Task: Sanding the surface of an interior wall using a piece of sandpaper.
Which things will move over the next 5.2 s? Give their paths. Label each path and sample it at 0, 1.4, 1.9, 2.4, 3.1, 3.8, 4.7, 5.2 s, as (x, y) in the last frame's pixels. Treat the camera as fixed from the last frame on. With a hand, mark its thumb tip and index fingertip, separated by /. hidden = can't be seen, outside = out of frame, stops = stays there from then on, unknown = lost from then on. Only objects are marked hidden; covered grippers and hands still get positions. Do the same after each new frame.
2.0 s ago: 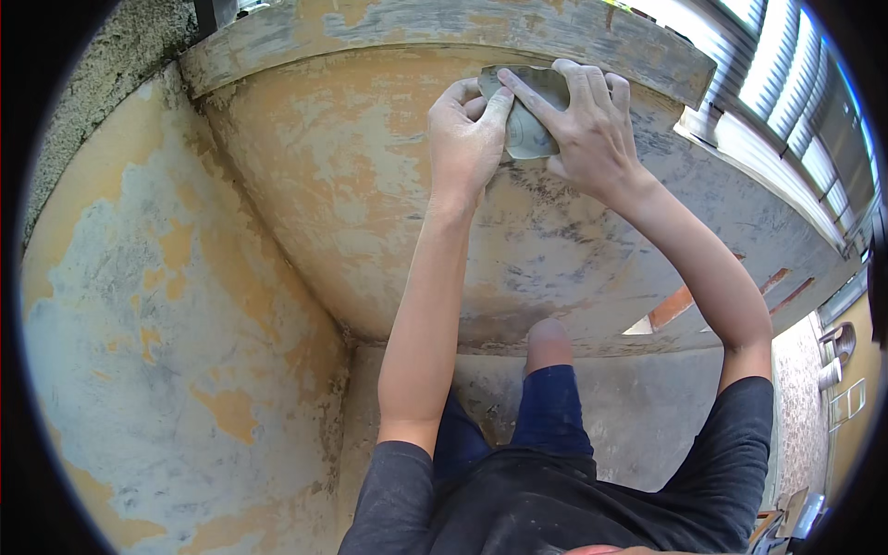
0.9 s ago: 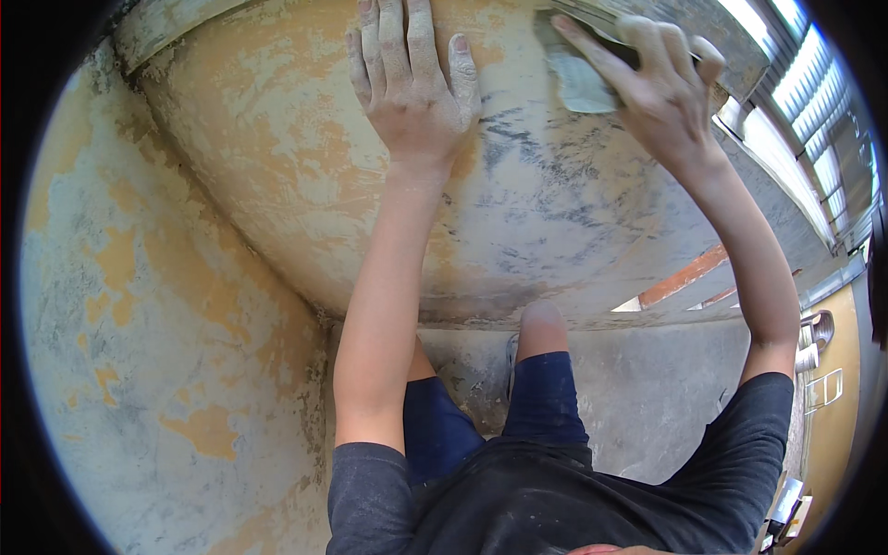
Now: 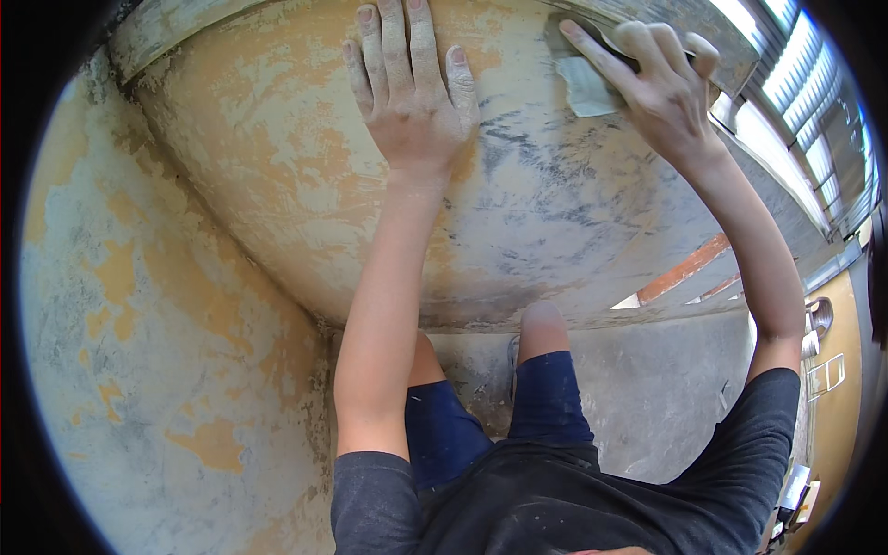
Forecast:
worn gray-green sandpaper piece: (594, 69) (513, 49) (527, 54) (558, 65) (510, 55) (590, 79) (584, 69) (553, 63)
right hand: (594, 61)/(566, 24) (546, 40)/(522, 8) (548, 34)/(530, 11) (572, 48)/(554, 25) (540, 48)/(527, 25) (599, 66)/(591, 42) (595, 58)/(587, 41) (564, 50)/(550, 25)

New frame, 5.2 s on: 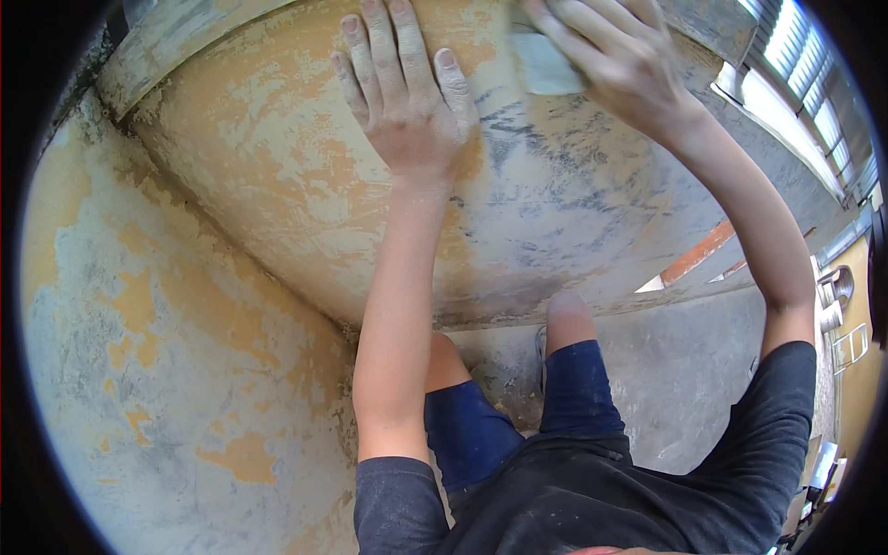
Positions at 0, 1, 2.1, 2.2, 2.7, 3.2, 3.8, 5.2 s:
worn gray-green sandpaper piece: (551, 49) (471, 40) (584, 64) (539, 56) (481, 40) (465, 39) (548, 52) (556, 51)
right hand: (561, 34)/(543, 9) (503, 33)/(479, 12) (574, 59)/(546, 26) (556, 45)/(547, 34) (505, 21)/(497, 16) (489, 26)/(486, 16) (553, 45)/(515, 16) (583, 40)/(563, 15)

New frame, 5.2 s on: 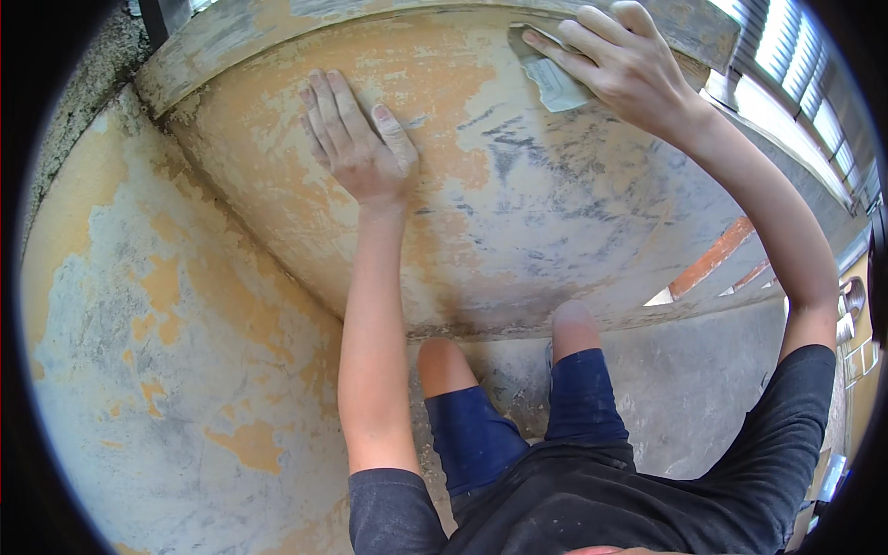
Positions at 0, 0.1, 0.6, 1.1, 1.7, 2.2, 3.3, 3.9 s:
worn gray-green sandpaper piece: (556, 71) (535, 64) (549, 65) (505, 60) (459, 61) (490, 63) (598, 64) (467, 61)
right hand: (579, 60)/(561, 37) (543, 50)/(531, 35) (551, 54)/(526, 31) (517, 49)/(479, 27) (498, 56)/(497, 49) (513, 48)/(505, 40) (598, 47)/(588, 35) (482, 46)/(461, 30)

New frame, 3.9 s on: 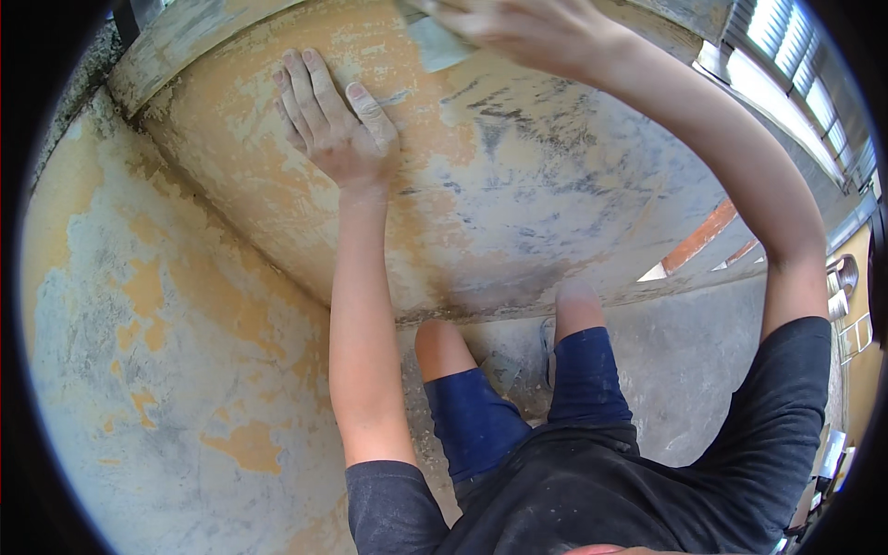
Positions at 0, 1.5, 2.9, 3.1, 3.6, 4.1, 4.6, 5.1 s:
worn gray-green sandpaper piece: (441, 33) (473, 44) (477, 47) (473, 39) (449, 35) (448, 30) (421, 33) (446, 27)
right hand: (457, 16)/(434, 1) (503, 36)/(497, 27) (515, 35)/(493, 18) (486, 24)/(467, 10) (473, 23)/(474, 19) (460, 16)/outside (446, 21)/(414, 4) (476, 10)/outside

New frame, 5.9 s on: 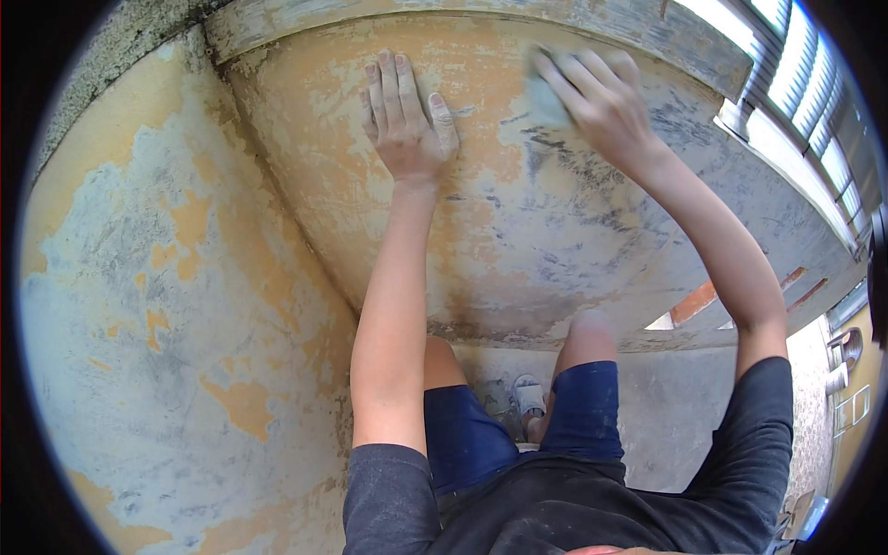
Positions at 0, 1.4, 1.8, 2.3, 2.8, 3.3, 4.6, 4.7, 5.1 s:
worn gray-green sandpaper piece: (554, 92) (503, 80) (514, 70) (515, 77) (537, 115) (556, 140) (531, 296) (524, 298) (498, 310)
left hand: (434, 95)/(400, 56) (420, 98)/(388, 60) (426, 94)/(392, 58) (423, 96)/(392, 59) (423, 95)/(390, 59) (417, 95)/(393, 57) (524, 287)/(516, 275) (516, 286)/(507, 281) (488, 298)/(477, 292)
right hand: (561, 80)/(541, 55) (526, 85)/(502, 48) (535, 74)/(510, 49) (531, 78)/(505, 47) (550, 115)/(533, 83) (568, 139)/(548, 108) (534, 283)/(526, 279) (526, 290)/(520, 284) (506, 318)/(502, 306)

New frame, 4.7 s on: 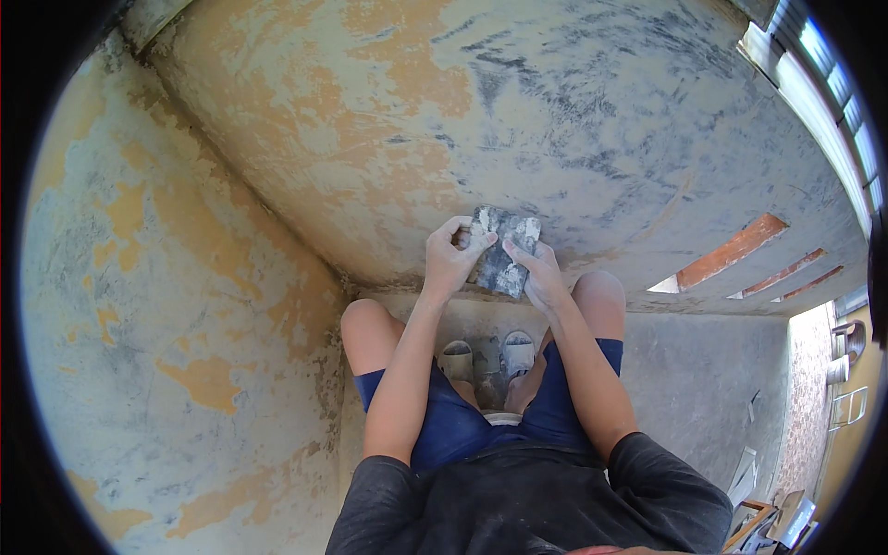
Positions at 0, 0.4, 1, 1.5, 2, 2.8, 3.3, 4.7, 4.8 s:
worn gray-green sandpaper piece: (505, 251) (477, 264) (497, 257) (498, 264) (495, 231) (502, 249) (480, 235) (415, 133) (420, 106)
left hand: (495, 237)/(485, 232) (467, 249)/(455, 243) (462, 243)/(449, 228) (495, 254)/(483, 235) (480, 228)/(459, 206) (503, 255)/(500, 230) (474, 206)/(463, 200) (457, 140)/(453, 101) (462, 112)/(456, 66)
right hand: (508, 242)/(502, 235) (486, 273)/(483, 258) (506, 267)/(507, 254) (499, 274)/(498, 262) (527, 240)/(523, 244) (510, 247)/(502, 243) (502, 260)/(494, 249) (486, 260)/(473, 262) (488, 259)/(474, 261)

